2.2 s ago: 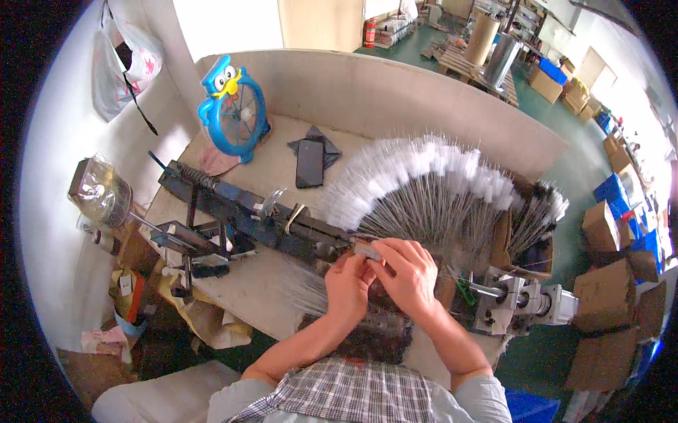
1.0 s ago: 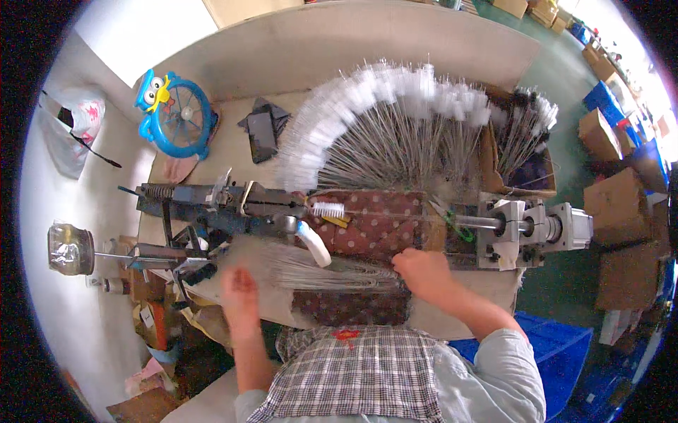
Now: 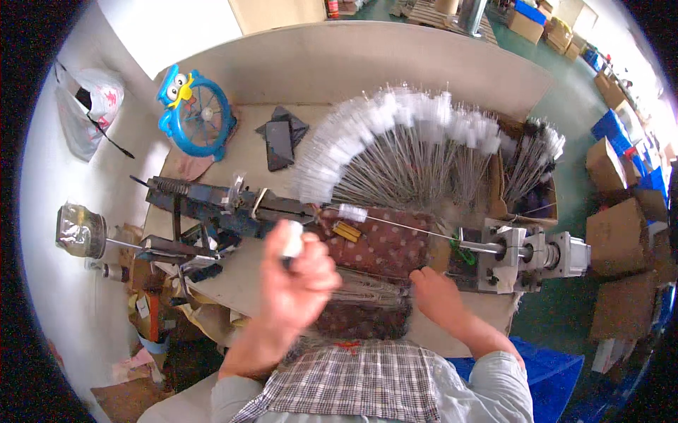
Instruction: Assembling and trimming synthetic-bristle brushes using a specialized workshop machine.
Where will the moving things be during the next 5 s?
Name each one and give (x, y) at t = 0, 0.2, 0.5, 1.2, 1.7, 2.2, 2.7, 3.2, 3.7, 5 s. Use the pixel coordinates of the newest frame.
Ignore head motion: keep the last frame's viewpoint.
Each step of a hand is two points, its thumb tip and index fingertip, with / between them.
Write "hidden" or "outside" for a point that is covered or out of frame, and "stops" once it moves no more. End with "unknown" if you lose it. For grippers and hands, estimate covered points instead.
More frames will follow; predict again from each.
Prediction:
white lever handle: (290, 241) (269, 246) (269, 246) (269, 246) (269, 249) (325, 257) (320, 254) stops
yellow bristle comb tool: (346, 231) (346, 231) (346, 231) (346, 231) (346, 231) (346, 231) (352, 245) (356, 257) (360, 258) (354, 214)
wire-stem white brush: hidden (390, 276) (475, 170) (411, 225) (397, 234) (393, 229) (363, 227) stops
white bristle tuft: hidden hidden hidden hidden hidden hidden hidden hidden (241, 248) (333, 220)
left hand: (281, 223)/(298, 242) (262, 256)/(293, 268) (423, 272)/(423, 258) (379, 238)/(387, 222) (267, 243)/(292, 255) (323, 242)/(330, 243) (267, 251)/(268, 254) (204, 292)/(205, 290) (230, 251)/(246, 253) (333, 227)/(341, 227)
right hand: (422, 289)/(416, 282) (437, 289)/(432, 282) (503, 235)/(498, 224) (439, 239)/(438, 237) (320, 225)/(324, 223) (361, 246)/(354, 239) (354, 258)/(353, 247) (362, 261)/(362, 252) (367, 261)/(365, 251) (372, 216)/(373, 207)

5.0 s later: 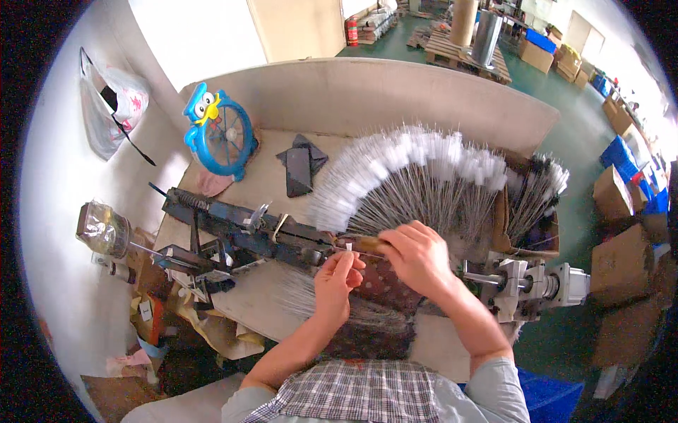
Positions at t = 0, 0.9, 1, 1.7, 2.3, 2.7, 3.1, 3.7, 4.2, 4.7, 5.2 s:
yellow bristle comb tool: (369, 244) hidden hidden hidden hidden (356, 253) (354, 256) stops
wire-stem white brush: (373, 255) (373, 255) (373, 255) (373, 255) (373, 255) (373, 255) (373, 255) (373, 255) (373, 255) (373, 255) (383, 268)
wire-stem white brush: hidden hidden hidden hidden hidden hidden hidden (379, 298) (384, 307) (393, 307) (415, 215)
white bristle tuft: (349, 247) (342, 248) (340, 247) (337, 250) (340, 250) (343, 249) (356, 251) (356, 251) (356, 251) (356, 251) (370, 268)
left hand: (348, 254)/(356, 255) (341, 255)/(343, 265) (344, 260)/(346, 258) (348, 256)/(350, 250) (355, 256)/(352, 254) (328, 251)/(349, 247) (318, 254)/(353, 249) (181, 294)/(192, 296) (285, 290)/(293, 286) (268, 277)/(304, 287) (423, 269)/(422, 266)
right hand: (385, 246)/(387, 239) (357, 260)/(356, 243) (357, 264)/(353, 247) (364, 263)/(360, 247) (369, 261)/(368, 247) (374, 262)/(374, 249) (385, 268)/(385, 259) (417, 307)/(418, 304) (425, 313)/(425, 309) (438, 319)/(432, 306) (474, 254)/(469, 244)

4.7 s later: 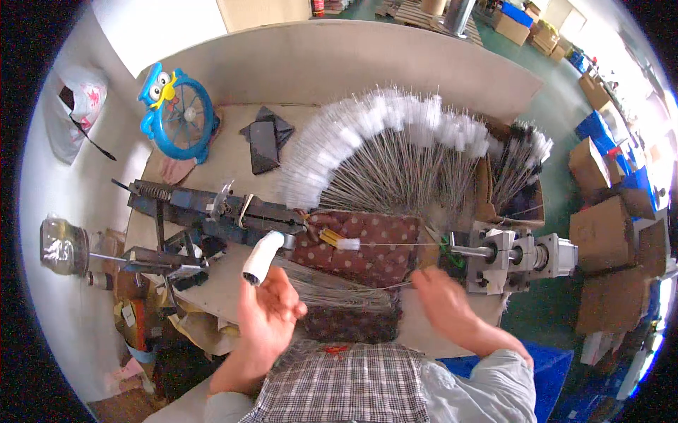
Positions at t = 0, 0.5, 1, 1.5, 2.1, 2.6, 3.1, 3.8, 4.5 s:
white lever handle: (262, 257) (262, 257) (262, 257) (270, 255) (309, 254) (312, 260) stops
yellow bristle comb tool: (331, 238) (331, 238) (331, 238) (331, 238) (331, 238) (331, 238) (331, 238) (372, 228) (359, 230)
wire-stem white brush: (383, 244) (363, 244) hidden hidden hidden hidden hidden hidden hidden
wire-stem white brush: (379, 288) (400, 185) (379, 235) (310, 226) (357, 232) (364, 231) stops
white bristle tuft: hidden hidden hidden hidden hidden hidden (224, 254) (251, 258) (324, 225)
left hand: (240, 268)/(280, 276) (406, 242)/(405, 239) (361, 225)/(365, 209) (261, 243)/(293, 252) (326, 255)/(319, 255) (241, 263)/(240, 263) (210, 259)/(221, 262) (252, 269)/(256, 271) (325, 233)/(333, 236)
right hand: (427, 295)/(419, 282) (462, 226)/(457, 216) (370, 244)/(372, 237) (314, 229)/(321, 226) (368, 230)/(361, 220) (345, 187)/(347, 189) (336, 246)/(340, 229) (390, 230)/(384, 218) (375, 234)/(372, 223)

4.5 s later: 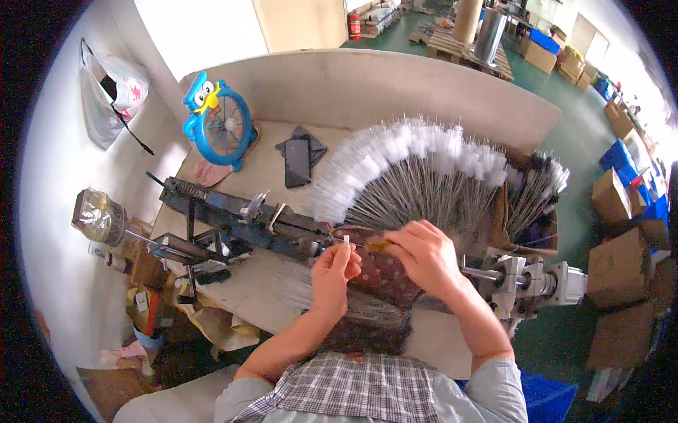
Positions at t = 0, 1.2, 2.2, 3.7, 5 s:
yellow bristle comb tool: (377, 245) hidden hidden (353, 261) (353, 261)
left hand: (347, 247)/(353, 250) (344, 246)/(347, 242) (348, 245)/(351, 243) (244, 278)/(253, 275) (299, 280)/(324, 295)
right hand: (392, 250)/(390, 240) (362, 254)/(358, 242) (364, 255)/(363, 238) (397, 304)/(399, 297) (447, 311)/(443, 297)

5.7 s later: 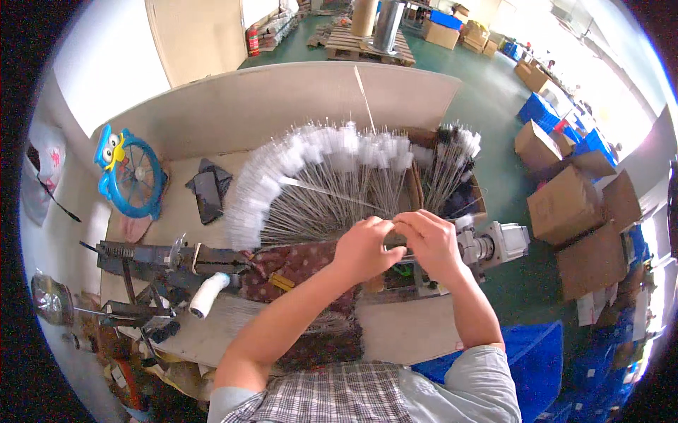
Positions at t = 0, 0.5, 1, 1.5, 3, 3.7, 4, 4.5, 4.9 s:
white lever handle: (209, 295) (209, 295) (209, 295) (209, 295) (257, 289) (262, 293) stops
yellow bristle comb tool: (282, 281) hidden hidden hidden hidden (305, 291) (311, 260) (302, 265) (283, 261)
wire-stem white brush: (436, 227) (432, 217) (413, 174) hidden hidden hidden hidden hidden hidden
wire-stem white brush: (344, 198) (353, 244) (359, 273) (341, 248) (292, 267) stops
white bristle tuft: (464, 223) (456, 198) (433, 154) hidden hidden hidden hidden hidden hidden
white bristle tuft: hidden hidden hidden hidden hidden (180, 310) (277, 273) (266, 261) (260, 265)
left hand: (399, 245)/(392, 231) (398, 251)/(395, 244) (383, 213)/(378, 212) (332, 226)/(327, 227) (279, 293)/(270, 294) (182, 313)/(188, 313) (283, 282)/(293, 283) (275, 270)/(282, 268) (266, 267)/(279, 272)
right hand: (403, 226)/(400, 221) (413, 245)/(411, 237) (410, 250)/(410, 244) (374, 255)/(371, 253) (292, 289)/(288, 284) (313, 294)/(298, 282) (320, 262)/(318, 253) (314, 262)/(312, 252) (280, 260)/(281, 258)

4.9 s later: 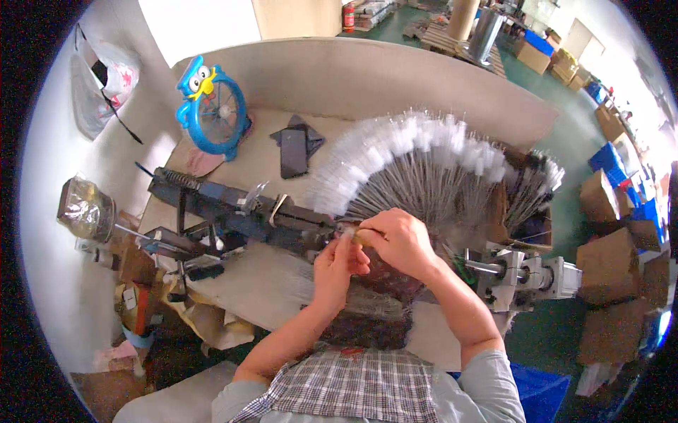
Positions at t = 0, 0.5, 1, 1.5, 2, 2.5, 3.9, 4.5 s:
white bristle tuft: (349, 233) (353, 230) (347, 235) (354, 236) (357, 233) (366, 237) stops
left hand: (348, 237)/(358, 245) (343, 237)/(352, 235) (348, 241)/(350, 236) (351, 240)/(354, 234) (353, 239)/(357, 233) (310, 238)/(352, 232) (283, 274)/(291, 268) (306, 275)/(326, 300)
right hand: (366, 234)/(366, 232) (362, 241)/(362, 225) (364, 248)/(363, 235) (368, 246)/(367, 226) (371, 249)/(372, 233) (388, 257)/(387, 248) (423, 291)/(421, 287) (474, 289)/(471, 276)

